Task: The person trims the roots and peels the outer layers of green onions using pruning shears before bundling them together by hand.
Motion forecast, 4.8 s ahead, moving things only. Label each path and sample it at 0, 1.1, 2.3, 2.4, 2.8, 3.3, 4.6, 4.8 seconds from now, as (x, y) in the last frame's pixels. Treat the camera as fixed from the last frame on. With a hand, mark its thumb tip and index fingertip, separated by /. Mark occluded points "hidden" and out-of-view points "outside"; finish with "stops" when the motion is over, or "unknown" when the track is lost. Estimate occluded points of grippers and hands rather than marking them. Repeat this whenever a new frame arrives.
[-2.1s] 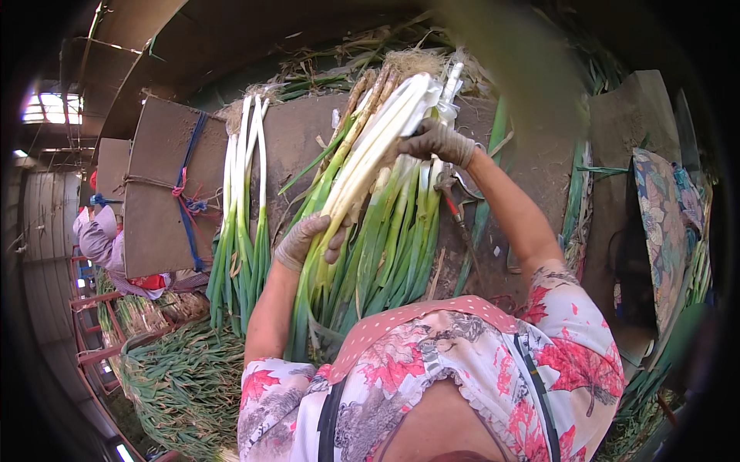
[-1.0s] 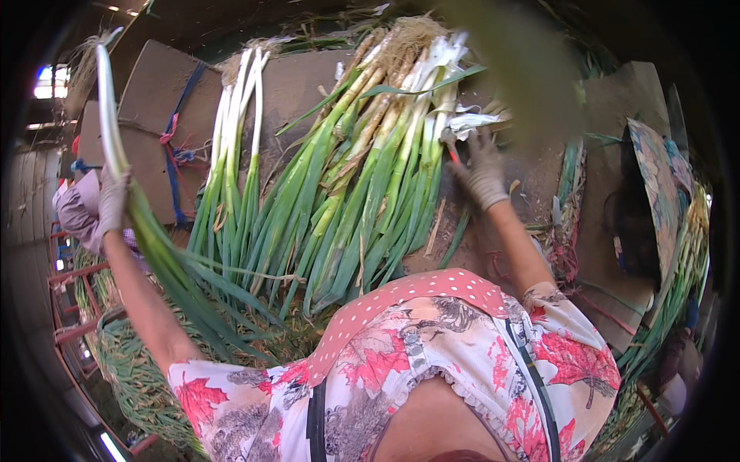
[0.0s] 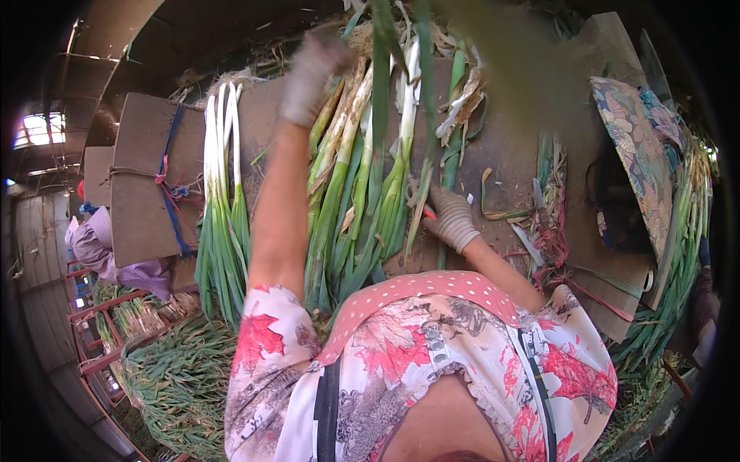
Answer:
red-handled pruning shears: (423, 207) (437, 218) (402, 132) (402, 130) (444, 162) stops
pair of green onions: (395, 167) (398, 173) (365, 204) (365, 202) (347, 208) (342, 236) (356, 278) (327, 314)
left hand: (353, 57)/(353, 50) (409, 175)/(384, 155) (366, 194)/(381, 202) (367, 193)/(381, 202) (352, 214)/(363, 209) (342, 246)/(362, 240) (361, 291)/(374, 274) (329, 325)/(337, 307)
right hand: (428, 218)/(430, 184) (441, 231)/(445, 192) (405, 147)/(408, 120) (404, 144)/(408, 118) (409, 106)/(432, 80) (378, 85)/(378, 80) (408, 103)/(409, 98) (532, 53)/(537, 46)

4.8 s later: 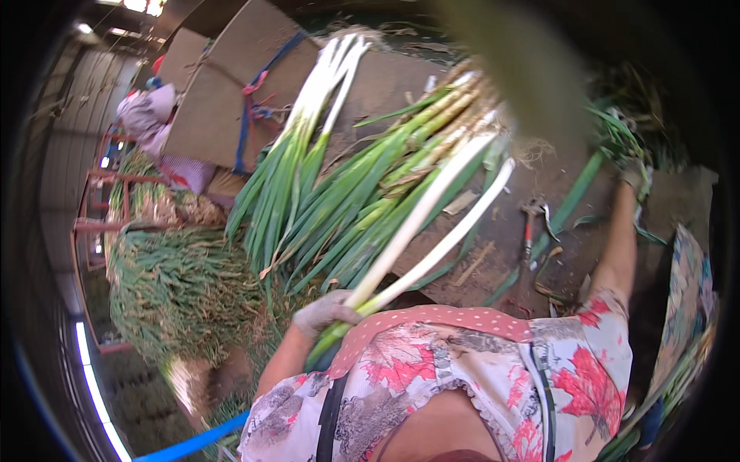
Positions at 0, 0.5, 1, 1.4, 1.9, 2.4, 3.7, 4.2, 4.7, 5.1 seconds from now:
red-handled pruning shears: (530, 225) (530, 225) (530, 225) (530, 225) (530, 225) (530, 225) (470, 262) (495, 160) (496, 219) (477, 248)
pair of green onions: (361, 305) (199, 138) (287, 145) (268, 142) (272, 150) (283, 145) hidden hidden hidden hidden
pair of green onions: hidden hidden hidden hidden hidden (441, 183) (459, 184) (455, 182) (463, 180) (456, 191)
left hand: (359, 317)/(370, 302) (207, 144)/(201, 131) (305, 139)/(304, 135) (292, 133)/(295, 124) (277, 157)/(278, 148) (374, 160)/(369, 138) (445, 201)/(446, 181) (448, 217)/(442, 196) (460, 215)/(452, 182) (456, 216)/(449, 180)
right hand: (623, 157)/(629, 153) (523, 223)/(540, 197) (530, 249)/(555, 224) (347, 129)/(353, 115) (424, 7)/(420, 6) (530, 223)/(558, 205) (467, 270)/(479, 234) (493, 170)/(505, 150) (490, 227)/(502, 194) (476, 259)/(489, 223)

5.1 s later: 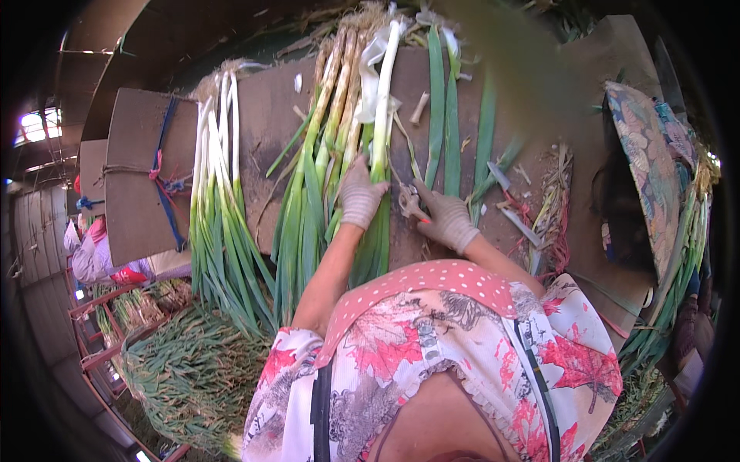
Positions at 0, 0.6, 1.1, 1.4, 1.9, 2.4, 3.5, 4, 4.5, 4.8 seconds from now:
red-handled pruning shears: (416, 210) (407, 89) (429, 150) (419, 177) (398, 198) (394, 101) (428, 184) stops
pair of green onions: (377, 162) (366, 170) (308, 125) (357, 126) (355, 158) (350, 207) (352, 280) (352, 282) (275, 311) (194, 214)
left hand: (389, 185)/(366, 155) (380, 174)/(359, 153) (330, 130)/(319, 120) (373, 138)/(353, 128) (363, 169)/(352, 155) (356, 223)/(351, 205) (352, 305)/(347, 276) (345, 313)/(353, 287) (279, 344)/(274, 316) (204, 229)/(191, 214)
right hand: (423, 219)/(422, 178) (408, 97)/(415, 70) (426, 154)/(435, 130) (419, 190)/(426, 149) (403, 207)/(401, 168) (396, 112)/(407, 96) (469, 22)/(473, 24) (398, 107)/(385, 104) (513, 5)/(536, 1) (439, 195)/(450, 158)

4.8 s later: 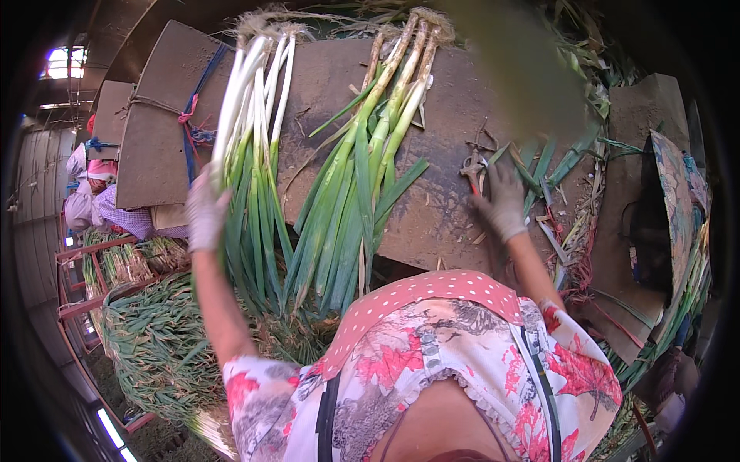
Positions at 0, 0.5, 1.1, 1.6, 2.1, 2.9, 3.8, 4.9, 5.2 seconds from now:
red-handled pruning shears: (474, 182) (486, 190) (445, 196) (448, 79) (465, 160) (402, 173) (427, 164) (453, 184) (453, 184)
pair of green onions: (220, 167) (240, 158) hidden hidden hidden hidden hidden hidden hidden
pair of green onions: (376, 139) (391, 145) (408, 150) (396, 161) (350, 148) (356, 140) (357, 134) (328, 313) (318, 287)
green onion: (393, 144) (393, 144) (393, 144) (393, 144) (393, 144) (393, 144) (393, 144) (433, 148) (455, 149)
left hand: (228, 186)/(216, 167) (393, 165)/(378, 141) (415, 176)/(403, 146) (409, 168)/(395, 154) (365, 156)/(357, 144) (361, 151)/(349, 141) (371, 145)/(359, 123) (340, 333)/(342, 304) (330, 304)/(331, 277)
right hand: (478, 197)/(495, 164) (476, 202)/(492, 168) (449, 207)/(455, 172) (447, 86)/(456, 71) (459, 167)/(461, 144) (408, 182)/(410, 154) (427, 173)/(428, 140) (474, 28)/(465, 31) (427, 48)/(425, 36)

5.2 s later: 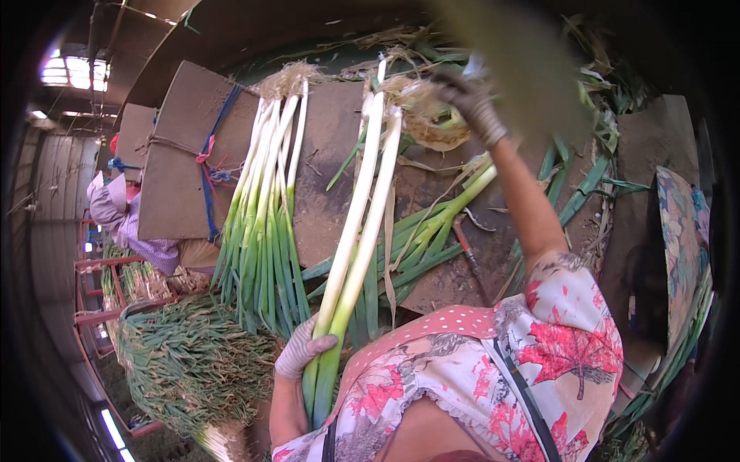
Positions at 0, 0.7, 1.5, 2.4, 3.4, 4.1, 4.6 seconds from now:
red-handled pruning shears: (459, 234) (459, 234) (459, 234) (459, 234) (463, 273) (456, 276) (448, 290)
pair of green onions: (332, 318) (340, 318) (361, 302) (279, 200) (279, 200) hidden hidden
green onion: (355, 202) (355, 202) hidden (371, 194) (350, 191) (364, 176) (454, 198)
leafy onion scrap: hidden hidden hidden (447, 116) (445, 141) hidden hidden
left hand: (336, 341)/(340, 315) (332, 350)/(349, 323) (340, 336)/(367, 311) (374, 214)/(359, 201) (418, 218)/(413, 199) (369, 214)/(357, 195) (437, 232)/(434, 198)
right hand: (442, 92)/(441, 78) (555, 65)/(571, 68) (446, 117)/(435, 106) (466, 255)/(487, 223) (464, 276)/(476, 240) (460, 275)/(477, 238) (454, 295)/(467, 259)

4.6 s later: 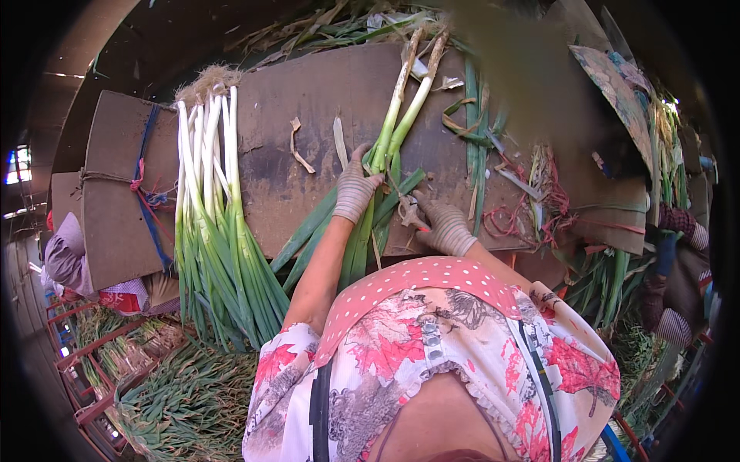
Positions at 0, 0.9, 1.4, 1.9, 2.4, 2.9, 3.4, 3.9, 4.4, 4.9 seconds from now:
red-handled pruning shears: (415, 219) (424, 186) (413, 130) (403, 135) (394, 92) (426, 198) (429, 125) (440, 78) (447, 71) (451, 116)
green onion: (394, 141) (393, 139) (400, 127) (400, 126) (396, 131) (393, 136) (385, 146) (391, 140) (391, 131) (366, 142)
green onion: (384, 139) (378, 131) (372, 146) (369, 146) (350, 161) (358, 126) (373, 139) (382, 131) (381, 120) (355, 129)
left hand: (380, 178)/(365, 147) (381, 171)/(369, 143) (376, 182)/(362, 157) (363, 190)/(367, 177) (345, 188)/(334, 170) (374, 156)/(369, 152) (385, 167)/(367, 154) (390, 168)/(370, 151) (387, 146)/(384, 137) (354, 168)/(353, 156)
right hand: (422, 230)/(419, 191) (424, 208)/(419, 170) (413, 148)/(414, 117) (406, 148)/(406, 118) (398, 111)/(403, 88) (430, 211)/(427, 170) (427, 138)/(439, 114) (434, 95)/(447, 79) (433, 91)/(438, 73) (423, 41)/(440, 28)

